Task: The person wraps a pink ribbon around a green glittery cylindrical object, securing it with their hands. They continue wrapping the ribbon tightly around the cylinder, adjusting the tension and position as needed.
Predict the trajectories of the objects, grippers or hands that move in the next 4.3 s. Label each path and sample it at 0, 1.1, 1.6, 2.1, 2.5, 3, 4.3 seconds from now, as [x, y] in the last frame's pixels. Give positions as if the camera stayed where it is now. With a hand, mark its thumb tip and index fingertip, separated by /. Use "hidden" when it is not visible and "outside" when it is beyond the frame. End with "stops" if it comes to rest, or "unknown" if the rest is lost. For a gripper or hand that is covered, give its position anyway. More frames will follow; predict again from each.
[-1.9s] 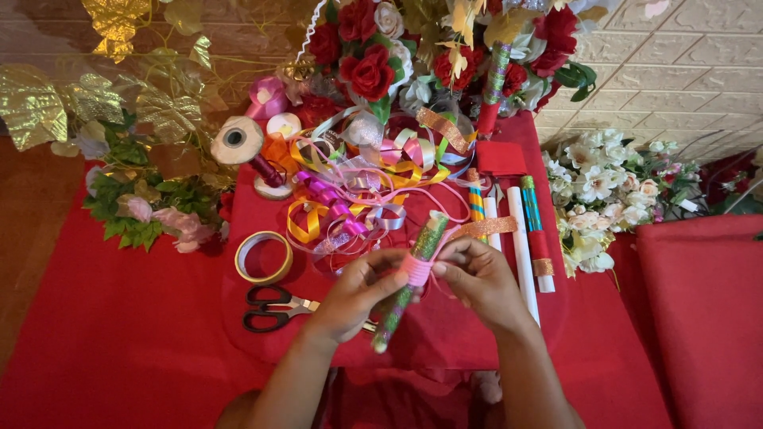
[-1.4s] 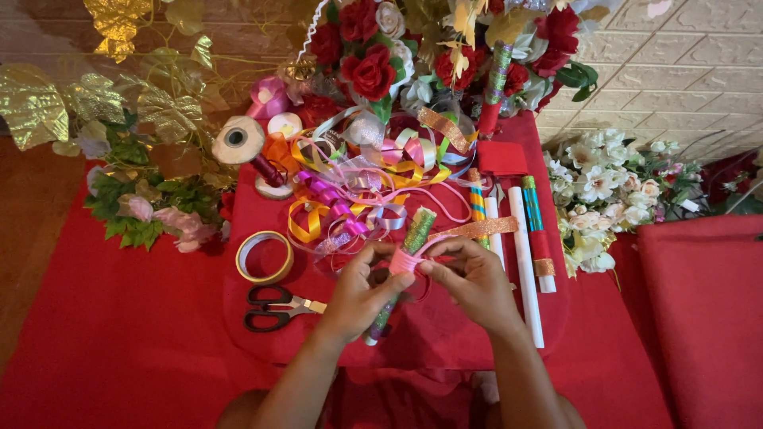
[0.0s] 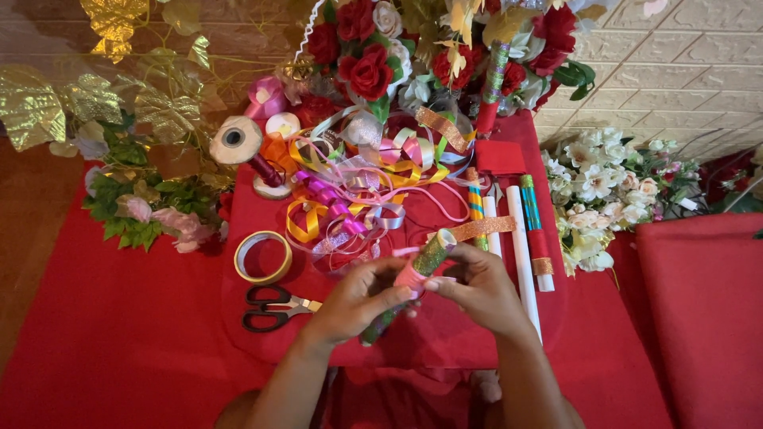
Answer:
green glittery tube: [405, 287] [411, 293] [413, 302] [403, 281] [409, 302] [410, 273] [402, 274]
pink cord ribbon: [411, 276] [416, 282] [419, 290] [409, 268] [416, 290] [412, 267] [404, 266]
left hand: [413, 296]/[423, 276] [415, 298]/[426, 284] [411, 298]/[434, 291] [413, 285]/[409, 255] [406, 291]/[435, 282] [425, 294]/[407, 248] [418, 287]/[405, 254]
right hand: [420, 283]/[425, 260] [432, 279]/[436, 241] [426, 290]/[447, 206] [425, 273]/[456, 199] [426, 287]/[441, 214] [425, 268]/[441, 214] [419, 271]/[436, 226]

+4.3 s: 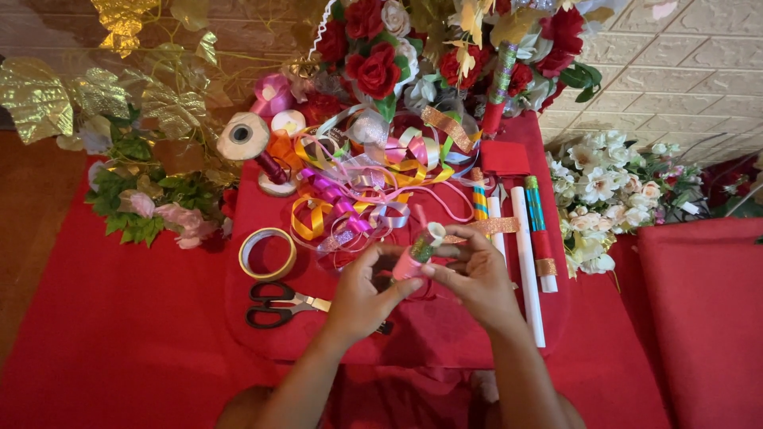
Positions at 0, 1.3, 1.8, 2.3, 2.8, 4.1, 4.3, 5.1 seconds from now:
green glittery tube: [405, 274] [415, 292] [410, 300] [415, 306] [406, 281] [405, 286] [409, 298] [409, 298]
pink cord ribbon: [408, 266] [421, 278] [417, 287] [421, 294] [411, 273] [412, 275] [416, 285] [411, 286]
left hand: [421, 287]/[408, 254] [411, 281]/[421, 260] [415, 303]/[430, 286] [419, 300]/[441, 292] [422, 293]/[412, 262] [421, 294]/[416, 265] [416, 293]/[429, 282] [419, 270]/[424, 273]
right hand: [422, 271]/[439, 226] [435, 267]/[445, 221] [428, 288]/[438, 229] [437, 287]/[439, 240] [425, 273]/[440, 231] stops

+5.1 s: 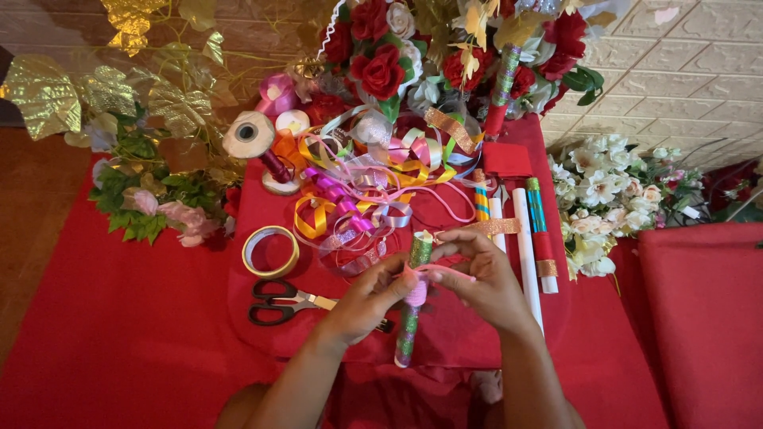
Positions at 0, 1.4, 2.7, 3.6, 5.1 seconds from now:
green glittery tube: [412, 299] [396, 321] [388, 274] [393, 299] [372, 277]
pink cord ribbon: [415, 287] [406, 303] [393, 266] [424, 297] [394, 263]
left hand: [423, 270]/[428, 274] [406, 276]/[422, 310] [405, 273]/[400, 259] [424, 316]/[427, 285] [399, 265]/[394, 247]
right hand: [427, 276]/[438, 236] [422, 290]/[428, 229] [457, 265]/[446, 234] [436, 277]/[439, 268] [399, 272]/[420, 227]

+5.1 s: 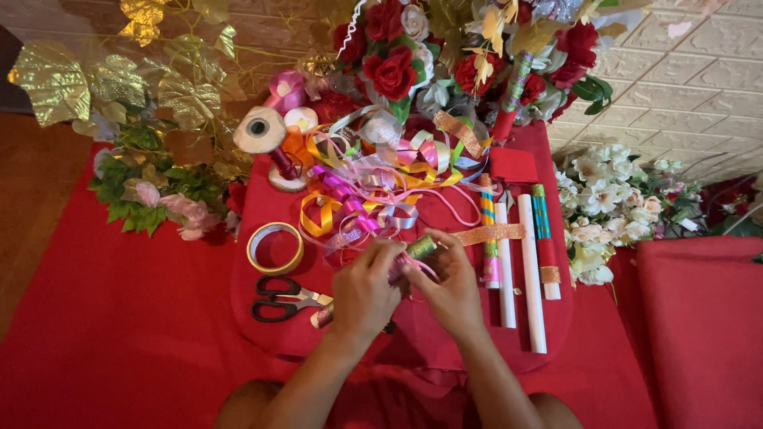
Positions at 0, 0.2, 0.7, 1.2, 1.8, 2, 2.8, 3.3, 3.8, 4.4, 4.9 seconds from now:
green glittery tube: [379, 279] [382, 280] [406, 288] [408, 311] [400, 281] [400, 284] [398, 317] [400, 311] [399, 300] [394, 281] [389, 281]
pink cord ribbon: [402, 266] [404, 268] [417, 283] [422, 301] [409, 271] [410, 273] [417, 306] [416, 300] [415, 281] [409, 271] [407, 270]
left hand: [406, 268]/[402, 250] [408, 273]/[407, 253] [418, 268]/[415, 266] [427, 285]/[439, 281] [414, 262]/[414, 243] [414, 263]/[415, 244] [426, 286]/[434, 288] [428, 281]/[434, 281] [428, 289]/[430, 277] [428, 279]/[420, 257] [423, 277]/[417, 252]
right hand: [406, 275]/[429, 231] [407, 274]/[429, 232] [430, 287]/[440, 239] [430, 300]/[434, 245] [432, 281]/[447, 227] [428, 280]/[446, 228] [454, 286]/[453, 276] [444, 269]/[446, 266] [438, 268]/[435, 258] [434, 266]/[442, 227] [432, 258]/[433, 238]

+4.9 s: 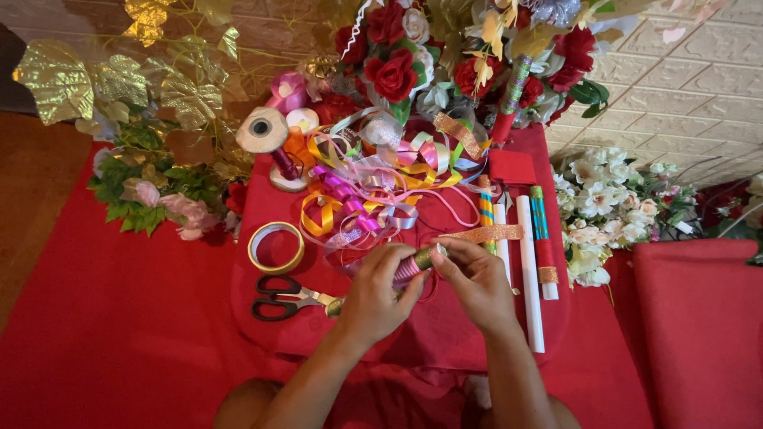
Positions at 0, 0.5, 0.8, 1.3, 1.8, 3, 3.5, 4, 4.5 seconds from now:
left hand: [421, 276]/[415, 252] [419, 270]/[411, 249] [417, 270]/[410, 248] [420, 271]/[411, 249] [419, 272]/[412, 249] [408, 255]/[405, 241] [397, 245]/[397, 239] [410, 255]/[403, 242] [415, 263]/[405, 247]
right hand: [431, 257]/[431, 237] [433, 253]/[428, 232] [433, 249]/[425, 230] [440, 255]/[434, 234] [424, 260]/[428, 235] [402, 273]/[405, 235] [432, 260]/[435, 234] [429, 262]/[428, 249] [422, 265]/[420, 259]

